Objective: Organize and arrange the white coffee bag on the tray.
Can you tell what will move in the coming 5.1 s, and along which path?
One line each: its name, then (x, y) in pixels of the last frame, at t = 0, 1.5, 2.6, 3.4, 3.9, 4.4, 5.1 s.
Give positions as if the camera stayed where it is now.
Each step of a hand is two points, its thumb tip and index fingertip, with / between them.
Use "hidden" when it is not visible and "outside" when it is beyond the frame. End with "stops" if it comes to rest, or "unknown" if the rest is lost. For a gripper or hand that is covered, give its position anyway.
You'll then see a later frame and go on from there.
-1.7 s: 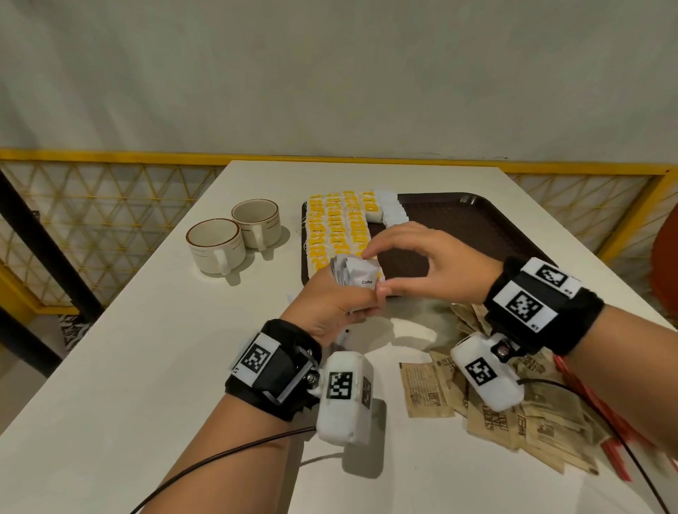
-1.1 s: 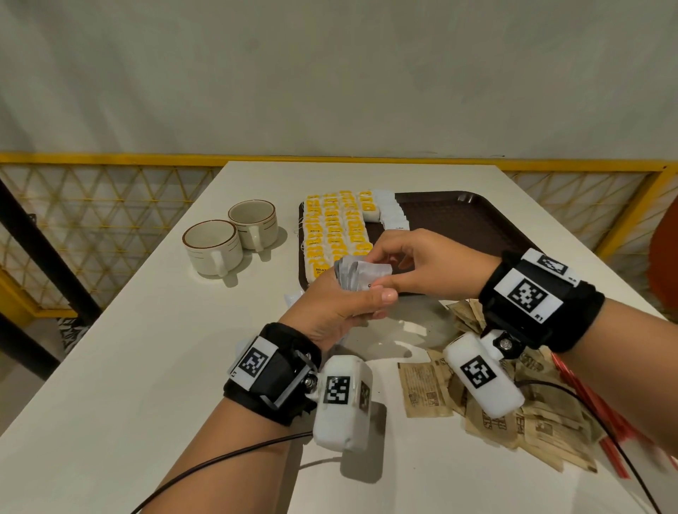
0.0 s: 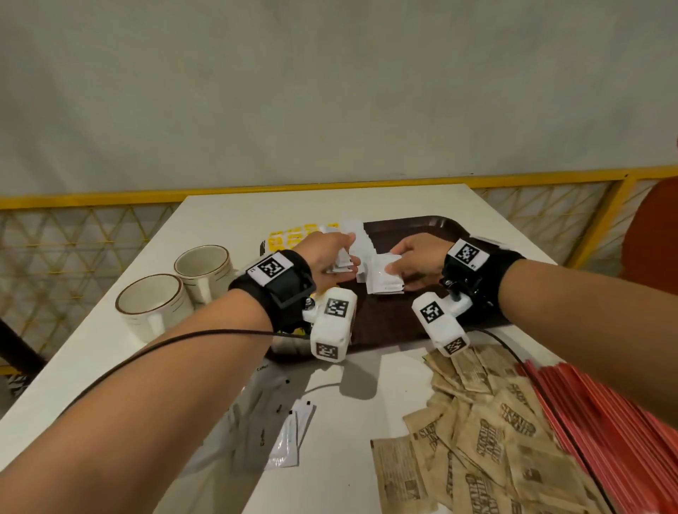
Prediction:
first bunch of white coffee sachets: (371, 271) (365, 283) (362, 281) (352, 266) (361, 262) (386, 286) (384, 298)
left hand: (356, 237)/(354, 248) (364, 250)/(363, 260) (358, 249)/(363, 262) (368, 243)/(374, 248) (386, 236)/(391, 246) (374, 277)/(377, 273) (359, 254)/(374, 257)
right hand: (385, 271)/(387, 261) (387, 296)/(387, 271) (385, 289)/(386, 265) (363, 263)/(361, 264) (370, 262)/(354, 259) (397, 291)/(396, 282) (383, 305)/(405, 312)

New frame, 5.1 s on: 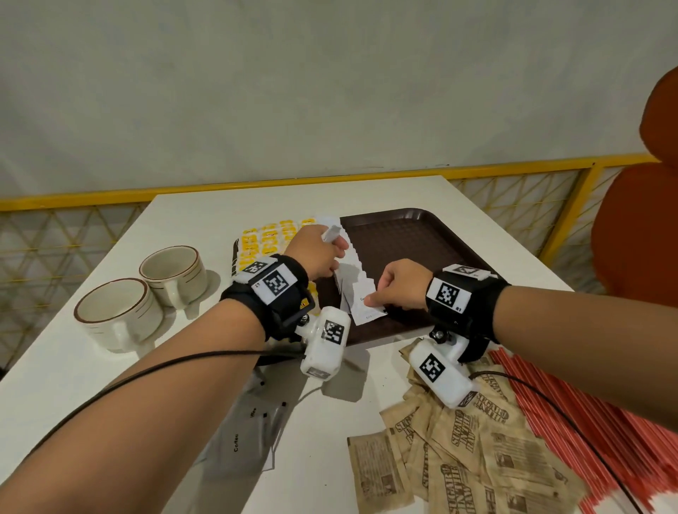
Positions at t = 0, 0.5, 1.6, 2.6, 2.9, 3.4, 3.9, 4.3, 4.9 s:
first bunch of white coffee sachets: (360, 294) (354, 294) (338, 279) (369, 291) (368, 295) (371, 307) (362, 310) (359, 307) (362, 312)
left hand: (333, 250)/(348, 253) (340, 264)/(332, 265) (331, 258)/(347, 266) (353, 277)/(358, 282) (357, 283)/(356, 284) (348, 287)/(350, 289) (344, 249)/(343, 273) (340, 249)/(348, 267) (343, 257)/(342, 273)
right hand: (360, 300)/(381, 306) (366, 308)/(376, 291) (370, 286)/(366, 269) (375, 297)/(367, 286) (372, 291)/(369, 280) (385, 309)/(385, 298) (374, 319)/(384, 299) (371, 314)/(377, 297) (377, 317)/(380, 300)

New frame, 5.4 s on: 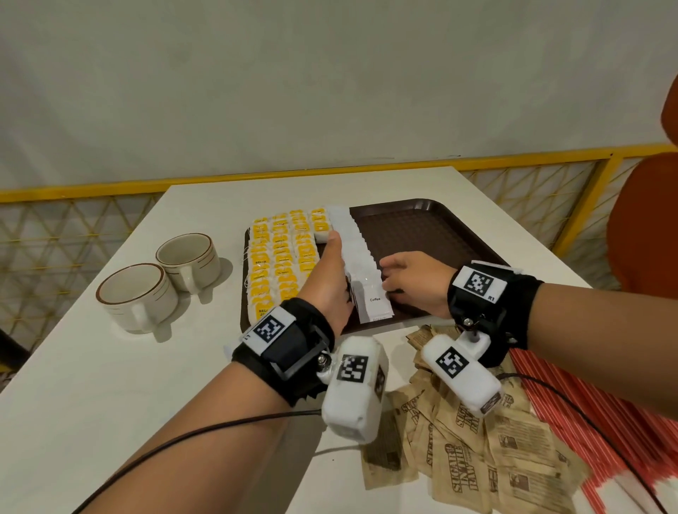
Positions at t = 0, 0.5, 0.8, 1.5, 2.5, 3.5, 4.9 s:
second bunch of white coffee sachets: hidden hidden hidden hidden hidden (237, 408) (345, 322)
left hand: (340, 232)/(358, 252) (340, 228)/(351, 251) (344, 230)/(360, 251) (337, 213)/(355, 240) (349, 232)/(348, 255) (213, 423)/(215, 384) (312, 314)/(317, 287)
right hand: (387, 288)/(378, 271) (385, 288)/(384, 260) (383, 291)/(379, 265) (377, 273)/(376, 249) (379, 293)/(373, 282) (244, 431)/(246, 374) (362, 310)/(345, 285)

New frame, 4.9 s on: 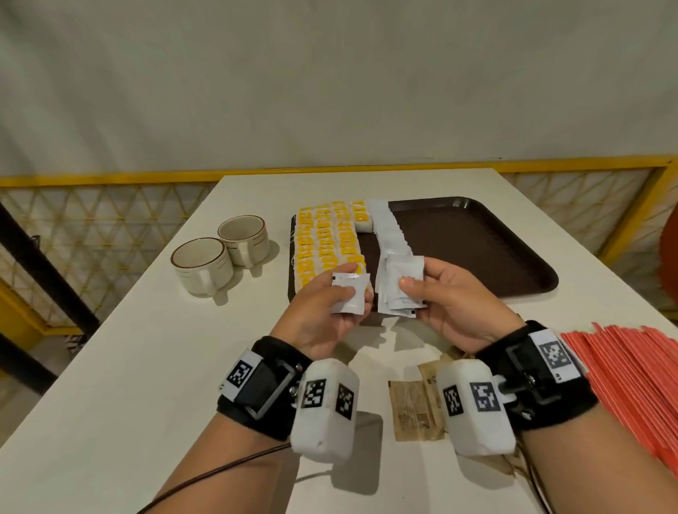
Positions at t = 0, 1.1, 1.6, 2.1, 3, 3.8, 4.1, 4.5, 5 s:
second bunch of white coffee sachets: (390, 286) (375, 289) (374, 301) (370, 297) (372, 293) (354, 297) (354, 313) (341, 297) (359, 251)
left hand: (354, 287)/(359, 265) (350, 261)/(373, 250) (370, 276)/(384, 266) (346, 269)/(376, 268) (366, 268)/(385, 274) (370, 282)/(378, 279) (369, 297)/(378, 297) (370, 297)/(369, 295) (379, 225)/(397, 233)
right hand: (403, 281)/(386, 263) (388, 294)/(364, 277) (379, 304)/(372, 279) (379, 300)/(378, 280) (385, 291)/(383, 276) (362, 300)/(368, 272) (348, 344)/(334, 267) (348, 338)/(330, 261) (373, 257)/(357, 245)

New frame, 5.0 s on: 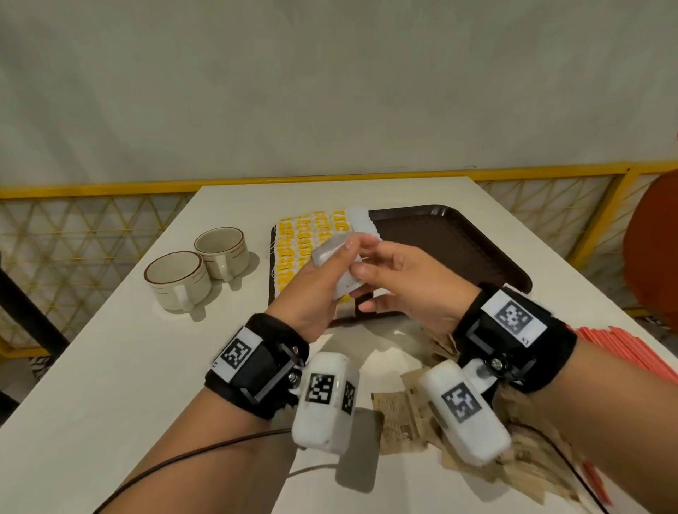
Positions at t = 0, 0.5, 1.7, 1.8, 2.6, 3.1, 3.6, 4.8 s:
second bunch of white coffee sachets: (339, 262) (390, 196) (388, 217) (387, 219) (386, 221) (386, 221) (389, 224) (389, 226)
left hand: (358, 236)/(376, 243) (385, 183)/(387, 185) (376, 199)/(377, 200) (376, 200)/(377, 200) (374, 203)/(361, 203) (369, 206)/(361, 203) (375, 197)/(370, 196) (379, 195)/(367, 198)
right hand: (353, 267)/(338, 255) (396, 194)/(396, 189) (394, 221)/(396, 216) (391, 219)/(396, 212) (398, 217)/(394, 210) (394, 217)/(395, 208) (392, 221)/(399, 213) (395, 225)/(400, 215)

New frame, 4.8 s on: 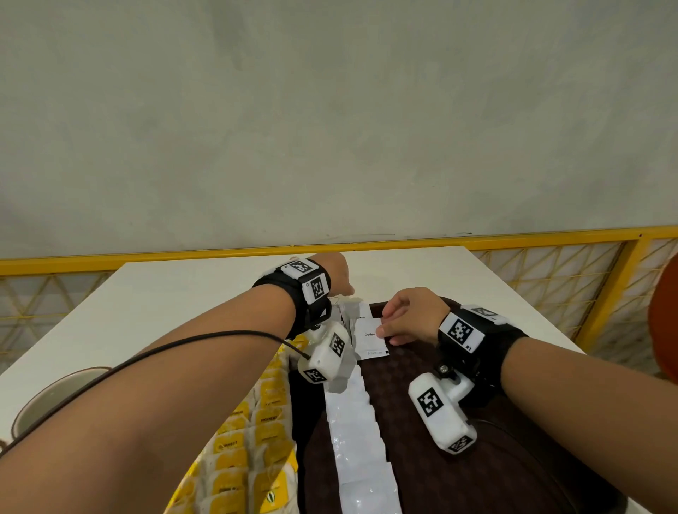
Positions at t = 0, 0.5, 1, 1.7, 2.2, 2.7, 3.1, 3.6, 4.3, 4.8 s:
left hand: (354, 287)/(339, 288) (352, 311)/(345, 305) (348, 304)/(340, 307) (342, 290)/(335, 287) (344, 297)/(335, 295) (349, 290)/(332, 287) (342, 304)/(334, 298) (346, 309)/(335, 301) (352, 295)/(343, 292) (348, 292)/(337, 288)

